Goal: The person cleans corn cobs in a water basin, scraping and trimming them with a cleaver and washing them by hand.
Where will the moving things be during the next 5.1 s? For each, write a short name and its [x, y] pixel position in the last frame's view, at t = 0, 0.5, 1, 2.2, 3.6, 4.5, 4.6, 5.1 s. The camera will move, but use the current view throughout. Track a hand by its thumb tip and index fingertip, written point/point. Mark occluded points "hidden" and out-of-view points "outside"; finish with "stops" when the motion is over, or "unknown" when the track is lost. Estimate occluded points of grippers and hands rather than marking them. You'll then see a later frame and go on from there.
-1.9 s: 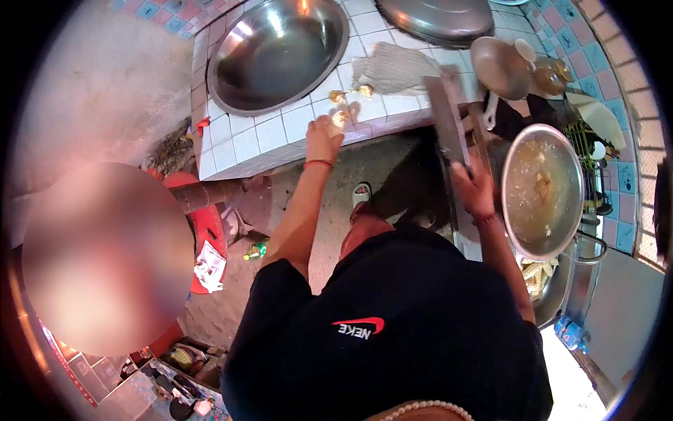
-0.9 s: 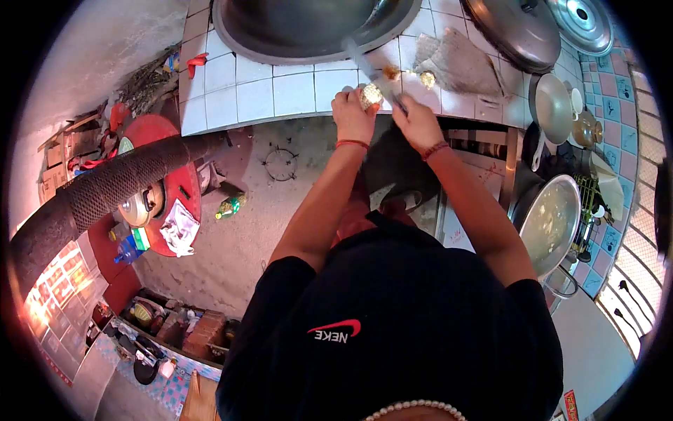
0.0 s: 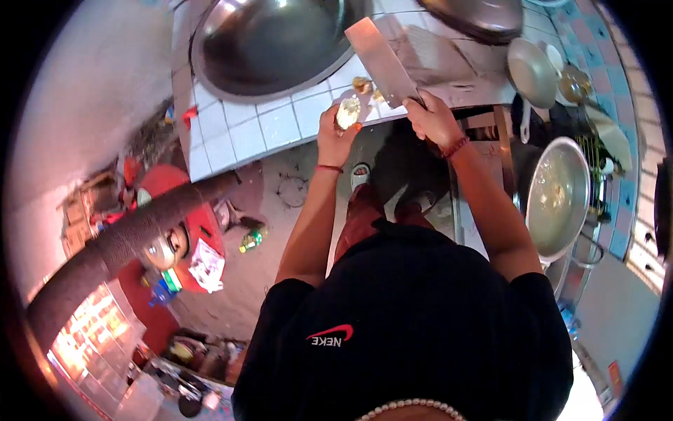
cleaver with wooden handle: [384, 65] [567, 267] [520, 294] [561, 309] [531, 291] [518, 289] stops
pale corn cob: [348, 112] [549, 164] hidden [581, 273] hidden hidden hidden hidden
short corn cob with brown patches: [556, 197] [556, 197] [556, 197] [556, 197] [600, 226] [600, 228] [601, 229] [597, 234]
left hand: [357, 125]/[339, 105] [561, 168]/[561, 157] [538, 199]/[544, 202] [560, 211]/[559, 206] [604, 216]/[595, 225] [602, 218]/[596, 239] [603, 219]/[597, 239] [590, 238]/[602, 229]
right hand: [404, 103]/[403, 109] [535, 284]/[552, 285] [502, 304]/[513, 303] [577, 273]/[579, 282] [528, 301]/[532, 309] [496, 298]/[506, 301] stops

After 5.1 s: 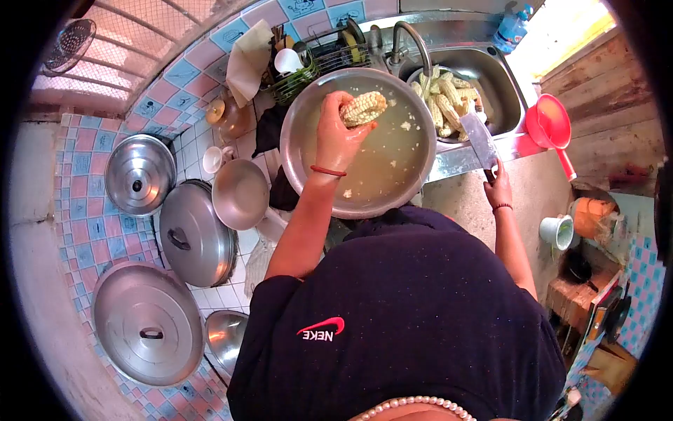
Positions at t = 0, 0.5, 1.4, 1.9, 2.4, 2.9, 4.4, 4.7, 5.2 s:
short corn cob with brown patches: [364, 108] [341, 126] [291, 320] [261, 280] [274, 277] stops
grey dishcloth: [258, 268] [258, 268] [254, 300] [242, 257] [250, 246] stops
corn cob trimmings: hidden [285, 325] hidden hidden [254, 275] stops
left hand: [374, 123]/[353, 102] [347, 133]/[332, 119] [301, 319]/[279, 324] [273, 278]/[250, 277] [288, 279]/[255, 270] [285, 284]/[260, 275] [363, 156]/[356, 145] [378, 160]/[375, 160] [358, 154]/[355, 155]
right hand: [489, 183]/[499, 159] [497, 165]/[501, 143] [279, 298]/[268, 308] [250, 253]/[242, 255] [334, 252]/[320, 253] [437, 141]/[433, 132] [381, 136]/[376, 131] [379, 166]/[381, 161] [377, 143]/[371, 142]

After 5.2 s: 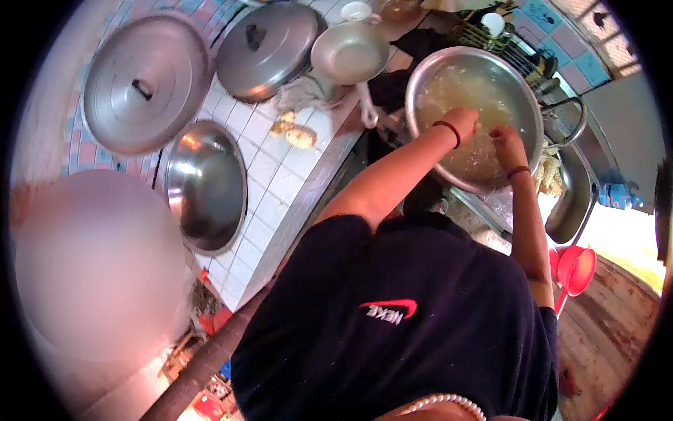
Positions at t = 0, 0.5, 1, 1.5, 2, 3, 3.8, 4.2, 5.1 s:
cleaver with wooden handle: [503, 210] [503, 210] [503, 210] [503, 210] [503, 210] [503, 210] [503, 210] [503, 210] [571, 227]
tan loofah sponge: hidden hidden hidden [559, 208] [559, 208] [567, 187] [528, 40] stops
left hand: [472, 127]/[469, 125] [422, 98]/[433, 99] [302, 117]/[302, 115] [280, 78]/[281, 73] [476, 146]/[487, 134] [471, 164]/[473, 159] [473, 165]/[475, 162] [489, 171]/[494, 170] [570, 176]/[572, 167]
right hand: [495, 136]/[492, 130] [420, 123]/[417, 109] [474, 134]/[476, 112] [550, 228]/[551, 224] [521, 166]/[519, 153] [580, 202]/[583, 201] [565, 104]/[570, 97] [516, 256]/[525, 262] [546, 266]/[554, 260]

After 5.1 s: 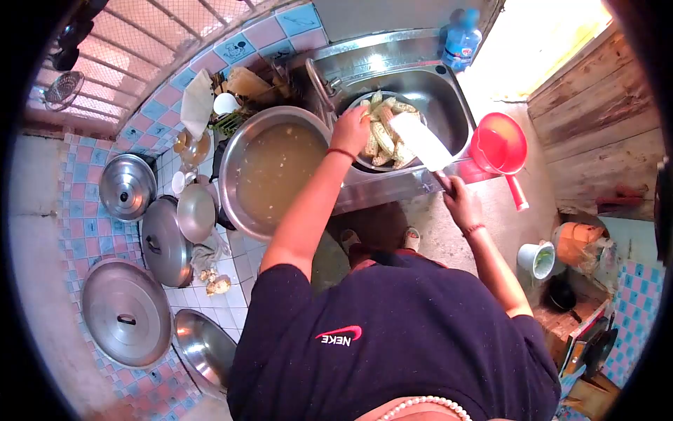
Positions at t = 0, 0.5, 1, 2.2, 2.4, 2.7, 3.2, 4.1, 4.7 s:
cleaver with wooden handle: [423, 142] [360, 129] [355, 130] [422, 111] [382, 97] [204, 182] [198, 203] stops
red plastic water scoop: [500, 144] [500, 144] [500, 144] [500, 144] [500, 144] [500, 144] [500, 148] [268, 75] [164, 165]
left hand: [368, 116]/[365, 107] [321, 146]/[326, 141] [313, 175]/[317, 170] [373, 183]/[373, 173] [356, 191]/[353, 181] [237, 215]/[234, 210] [206, 232]/[202, 226] [196, 261]/[189, 257] [239, 310]/[237, 307]
right hand: [445, 194]/[448, 180] [395, 166]/[395, 151] [396, 147]/[390, 143] [439, 140]/[441, 122] [392, 171]/[397, 146] [259, 234]/[242, 204] [499, 176]/[524, 171] [282, 140]/[293, 113] [164, 172]/[169, 159]

